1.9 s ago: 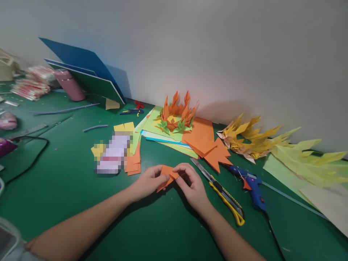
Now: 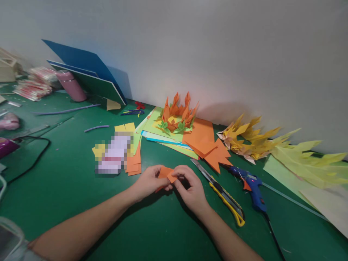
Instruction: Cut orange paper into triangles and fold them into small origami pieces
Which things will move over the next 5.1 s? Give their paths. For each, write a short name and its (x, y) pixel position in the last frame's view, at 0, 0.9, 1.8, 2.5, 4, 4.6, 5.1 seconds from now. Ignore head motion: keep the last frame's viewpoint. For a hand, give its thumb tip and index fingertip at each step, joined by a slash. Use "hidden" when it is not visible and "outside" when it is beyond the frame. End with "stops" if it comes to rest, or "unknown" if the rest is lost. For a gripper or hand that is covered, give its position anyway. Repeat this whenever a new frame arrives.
small folded orange paper piece: (167, 175) (165, 178) (170, 178) (171, 176) (169, 169) (170, 169) (166, 167)
left hand: (174, 183)/(171, 179) (173, 179)/(173, 179) (176, 180)/(171, 185) (175, 171)/(174, 177) (171, 166)/(161, 165) (171, 168)/(166, 165) (172, 171)/(167, 164)
right hand: (176, 178)/(172, 178) (176, 179)/(172, 182) (176, 175)/(177, 179) (180, 173)/(178, 169) (174, 178)/(176, 178) (175, 178)/(177, 181) (174, 176)/(171, 176)

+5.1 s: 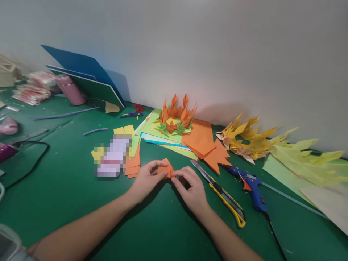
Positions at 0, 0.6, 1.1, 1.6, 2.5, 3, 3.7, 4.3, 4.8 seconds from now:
small folded orange paper piece: (166, 169) (167, 173) (167, 173) (167, 173) (168, 174) (169, 173) (170, 175) stops
left hand: (171, 173)/(166, 166) (173, 177)/(169, 170) (172, 180)/(169, 169) (173, 180)/(169, 169) (168, 180)/(172, 173) (170, 181)/(174, 175) (172, 182)/(176, 175) (171, 181)/(176, 174) (175, 179)/(173, 174)
right hand: (173, 178)/(171, 178) (172, 177)/(169, 181) (172, 179)/(169, 181) (173, 178)/(171, 182) (172, 180)/(173, 182) (174, 178)/(175, 182) (173, 178)/(178, 183) stops

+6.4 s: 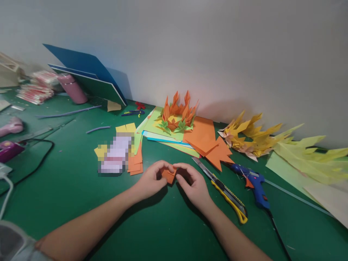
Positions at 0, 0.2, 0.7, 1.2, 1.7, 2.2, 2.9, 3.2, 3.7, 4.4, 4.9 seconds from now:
small folded orange paper piece: (169, 175) (168, 173) (170, 170) (170, 170) (170, 172) (171, 173) (171, 175) (172, 173) (172, 172) (176, 173) (178, 176)
left hand: (163, 182)/(172, 173) (166, 180)/(169, 166) (175, 170)/(168, 160) (174, 173)/(170, 162) (175, 172)/(169, 164) (175, 175)/(168, 168) (175, 177)/(169, 168) (176, 173)/(167, 163) (178, 173)/(168, 163) (176, 177)/(176, 169) (177, 177)/(169, 169)
right hand: (178, 175)/(173, 168) (178, 175)/(173, 171) (175, 175)/(175, 170) (176, 173)/(175, 172) (177, 173)/(175, 175) (177, 171)/(180, 174) (176, 173)/(176, 174) (177, 170)/(178, 171) (174, 173)/(178, 174) (179, 172)/(176, 172) (178, 173)/(178, 176)

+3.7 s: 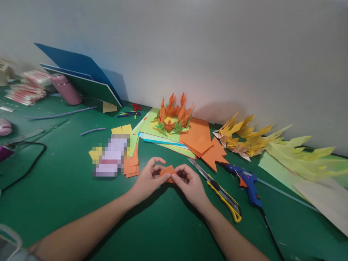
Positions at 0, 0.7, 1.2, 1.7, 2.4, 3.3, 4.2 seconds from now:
small folded orange paper piece: (168, 173) (172, 174) (174, 177) (176, 178) (176, 180) (171, 175) (167, 174)
left hand: (174, 175)/(165, 165) (172, 179)/(172, 171) (173, 178)/(165, 171) (175, 177)/(166, 171) (174, 179)/(167, 170) (173, 174)/(165, 173) (173, 173)/(169, 173)
right hand: (171, 175)/(174, 175) (176, 174)/(172, 173) (174, 174)/(174, 177) (173, 176)/(177, 176) (173, 178)/(178, 172) (173, 175)/(177, 166) (169, 179)/(167, 180)

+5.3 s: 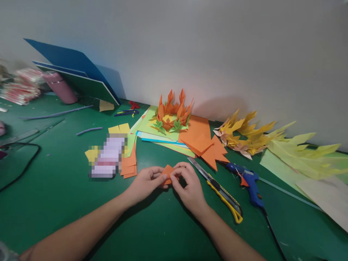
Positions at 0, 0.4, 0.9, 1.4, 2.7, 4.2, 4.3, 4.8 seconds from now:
left hand: (173, 175)/(172, 176) (175, 181)/(171, 178) (173, 183)/(169, 176) (173, 180)/(169, 181) (170, 179)/(164, 169) (169, 173)/(167, 169) (171, 174)/(167, 170) (173, 179)/(170, 173)
right hand: (173, 176)/(172, 179) (174, 177)/(173, 181) (172, 178)/(174, 173) (172, 176)/(178, 174) (171, 184)/(172, 178) (174, 173)/(172, 178) (174, 172)/(174, 177) (175, 173)/(176, 177)

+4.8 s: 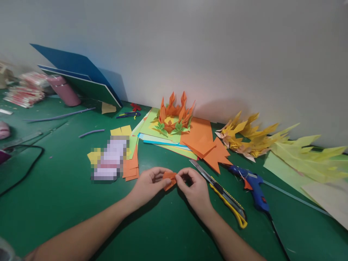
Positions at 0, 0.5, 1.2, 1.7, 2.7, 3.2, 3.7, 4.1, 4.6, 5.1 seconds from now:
small folded orange paper piece: (170, 180) (167, 178) (167, 179) (166, 179) (175, 176) (173, 175) (175, 178) stops
left hand: (176, 182)/(172, 175) (175, 180)/(170, 176) (173, 177)/(168, 173) (173, 177)/(166, 170) (173, 176)/(167, 165) (171, 174)/(170, 172) (173, 183)/(174, 174) (173, 179)/(175, 175) (173, 181)/(173, 170) (173, 182)/(175, 175)
right hand: (177, 175)/(178, 180) (175, 177)/(174, 179) (175, 178)/(173, 179) (175, 179)/(177, 172) (177, 178)/(181, 171) (175, 180)/(170, 179) (175, 182)/(173, 179) (174, 178)/(174, 181) stops

